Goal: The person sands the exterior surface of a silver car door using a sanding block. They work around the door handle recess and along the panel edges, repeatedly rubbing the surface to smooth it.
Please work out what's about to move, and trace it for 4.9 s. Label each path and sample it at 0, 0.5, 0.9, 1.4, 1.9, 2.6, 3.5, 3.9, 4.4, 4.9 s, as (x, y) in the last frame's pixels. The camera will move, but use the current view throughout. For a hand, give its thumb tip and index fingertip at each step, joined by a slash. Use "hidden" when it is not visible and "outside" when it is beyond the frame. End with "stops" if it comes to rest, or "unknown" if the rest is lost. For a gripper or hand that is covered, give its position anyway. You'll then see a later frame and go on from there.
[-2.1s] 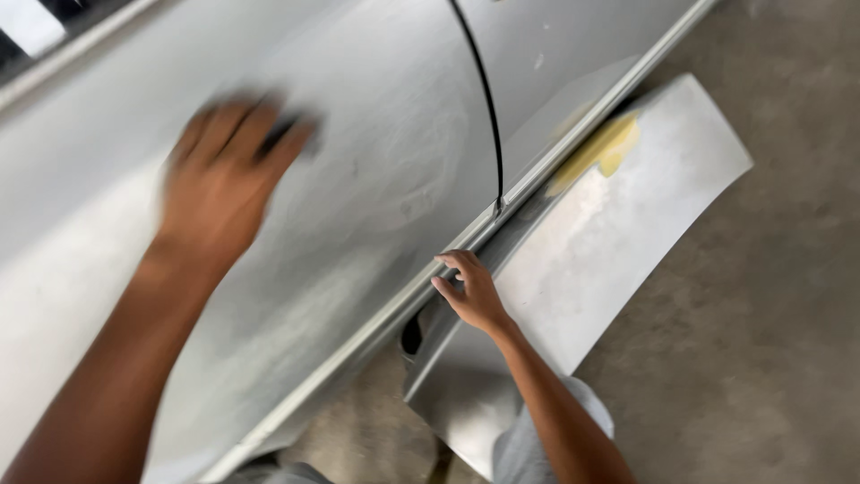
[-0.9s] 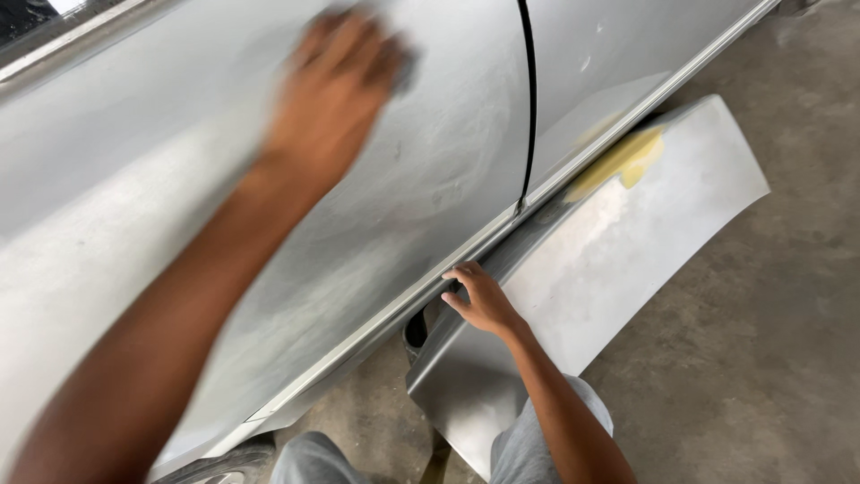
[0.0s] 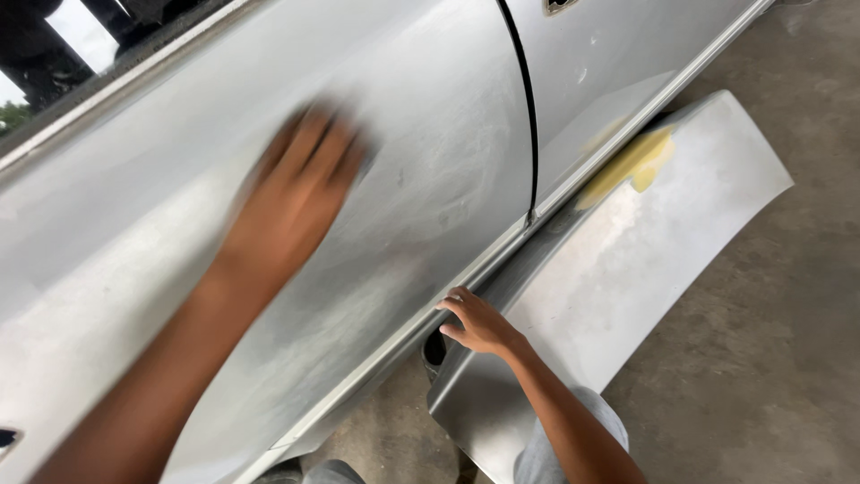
gray sanding block: (327, 145) (422, 55) (253, 217) (427, 52) (155, 326) (317, 171) (324, 157) (189, 266) (325, 166) (409, 107)
left hand: (317, 179)/(349, 146) (408, 75)/(429, 47) (229, 249)/(272, 206) (417, 80)/(441, 46) (130, 333)/(191, 273) (300, 207)/(340, 166) (302, 198)/(343, 161) (169, 292)/(203, 257) (308, 204)/(342, 170) (399, 124)/(426, 102)
right hand: (442, 328)/(439, 305) (441, 335)/(440, 314) (438, 337)/(435, 317) (440, 341)/(437, 322) (445, 356)/(441, 335) (439, 352)/(435, 332) (440, 354)/(436, 334) (420, 366)/(416, 345) (433, 361)/(428, 343) (424, 368)/(419, 348)

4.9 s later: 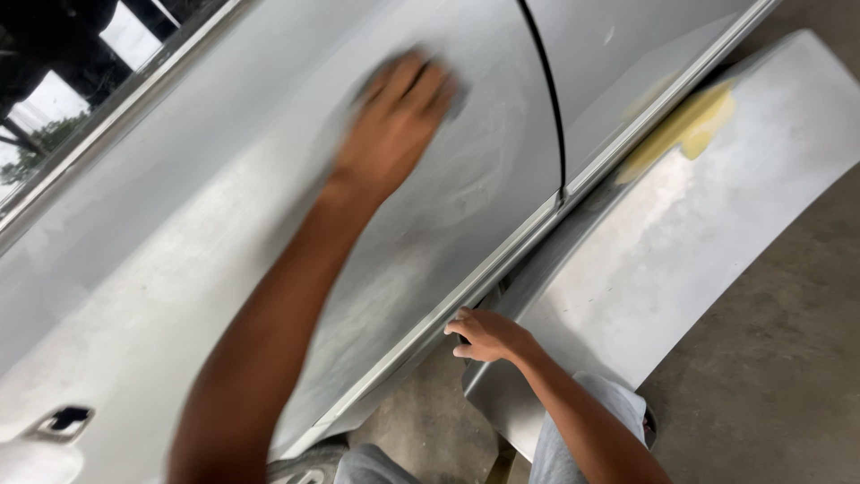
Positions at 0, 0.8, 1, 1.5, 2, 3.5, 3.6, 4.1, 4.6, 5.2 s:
gray sanding block: (419, 89) (361, 132) (498, 12) (193, 337) (456, 55) (452, 74) (485, 40) (279, 267) (421, 91) (442, 80)
left hand: (411, 108)/(436, 82) (357, 161)/(386, 131) (493, 37)/(518, 2) (188, 330)/(230, 294) (442, 95)/(468, 68) (442, 100)/(472, 75) (466, 66)/(492, 40) (272, 287)/(307, 255) (402, 122)/(441, 89) (438, 105)/(463, 73)
right hand: (456, 351)/(451, 332) (456, 359)/(451, 336) (464, 350)/(459, 328) (453, 368)/(447, 344) (463, 349)/(458, 328) (458, 360)/(453, 336) (460, 356)/(455, 333) (451, 369)/(446, 345) (457, 356)/(452, 333) (456, 366)/(450, 342)

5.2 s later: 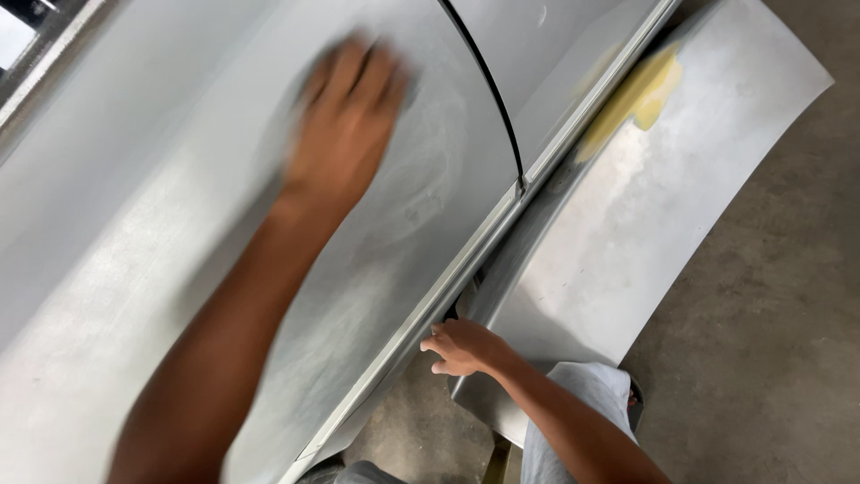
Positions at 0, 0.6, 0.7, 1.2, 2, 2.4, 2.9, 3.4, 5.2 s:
gray sanding block: (365, 81) (206, 360) (252, 265) (280, 223) (336, 141) (241, 285) (299, 185) (334, 127) (256, 129)
left hand: (367, 109)/(387, 70) (211, 377)/(241, 334) (253, 290)/(283, 251) (276, 253)/(309, 213) (332, 182)/(359, 145) (247, 308)/(276, 267) (300, 216)/(331, 175) (351, 157)/(366, 115) (274, 203)/(291, 139)
right hand: (436, 370)/(428, 346) (437, 379)/(429, 354) (434, 377)/(427, 353) (431, 365)/(422, 340) (443, 361)/(438, 342) (440, 374)/(432, 350) (445, 355)/(439, 337) (449, 352)/(439, 334) (452, 348)/(442, 332)

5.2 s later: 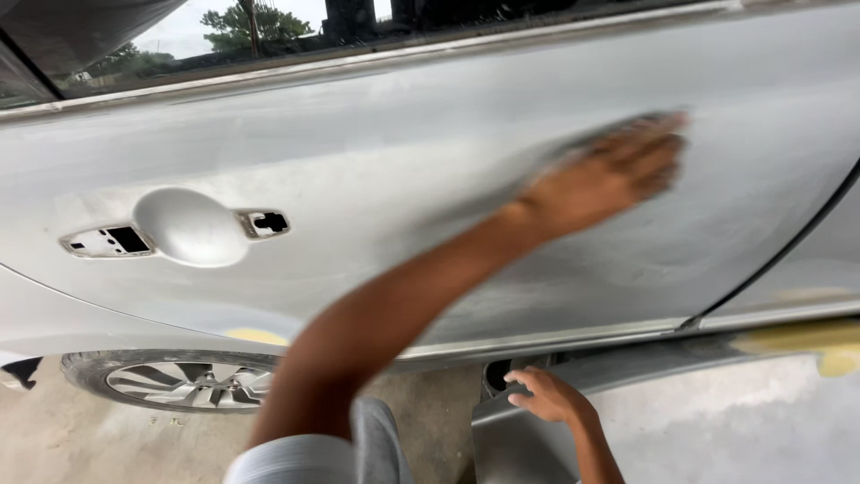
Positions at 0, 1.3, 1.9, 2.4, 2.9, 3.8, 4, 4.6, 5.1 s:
gray sanding block: (638, 148) (239, 205) (424, 163) (545, 141) (242, 194) (222, 176) (414, 157) (224, 182) (592, 123)
left hand: (587, 199)/(651, 172) (237, 212)/(239, 184) (415, 180)/(422, 155) (532, 160)/(555, 121) (249, 209)/(238, 171) (226, 196)/(207, 155) (406, 164)/(414, 146) (228, 206)/(216, 167) (573, 148)/(602, 101)

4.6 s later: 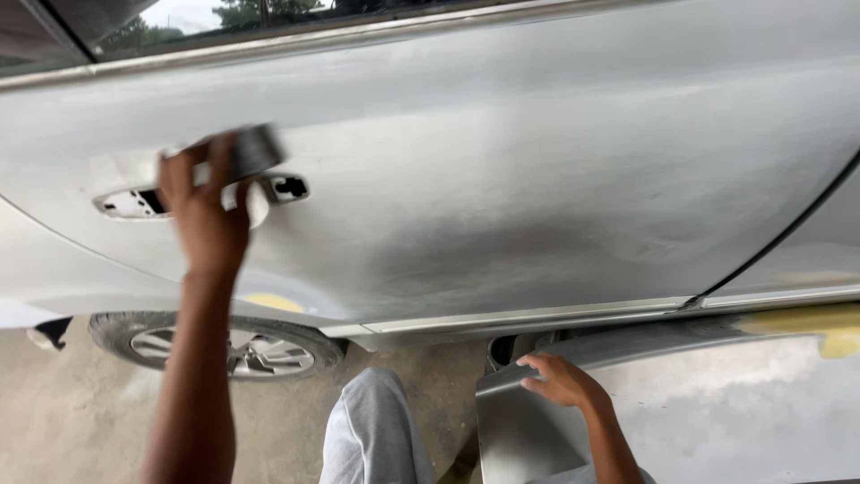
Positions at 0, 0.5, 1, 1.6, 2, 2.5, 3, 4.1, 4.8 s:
gray sanding block: (245, 152) (608, 99) (294, 150) (303, 122) (523, 145) (232, 139) (607, 148) (218, 145) (357, 175)
left hand: (248, 176)/(237, 136) (587, 124)/(619, 76) (297, 168)/(287, 128) (290, 146)/(282, 100) (515, 150)/(520, 151) (247, 175)/(217, 130) (561, 178)/(612, 140) (248, 162)/(203, 135) (333, 192)/(330, 165)

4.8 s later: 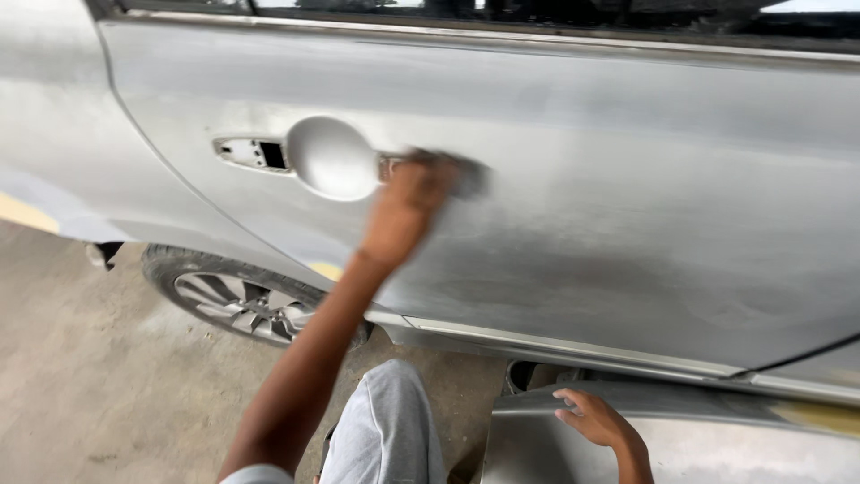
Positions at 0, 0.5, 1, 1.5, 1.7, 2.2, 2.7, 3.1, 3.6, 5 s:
gray sanding block: (450, 175) (428, 162) (474, 171) (332, 118) (519, 190) (383, 126) (474, 160) (478, 170) (435, 149) (608, 209)
left hand: (421, 186)/(428, 160) (404, 167)/(426, 141) (448, 177)/(476, 150) (339, 133)/(343, 103) (488, 200)/(515, 177) (418, 144)/(382, 125) (455, 160)/(419, 131) (464, 167)/(432, 136) (443, 163)/(410, 148) (280, 141)/(286, 109)
right hand: (554, 412)/(555, 395) (555, 413)/(557, 396) (553, 410)/(553, 393) (560, 416)/(562, 400) (545, 407)/(547, 391) (558, 427)/(563, 413) (555, 425)/(560, 411) (548, 419)/(553, 404) (539, 314)/(542, 298) (590, 212)/(588, 194)

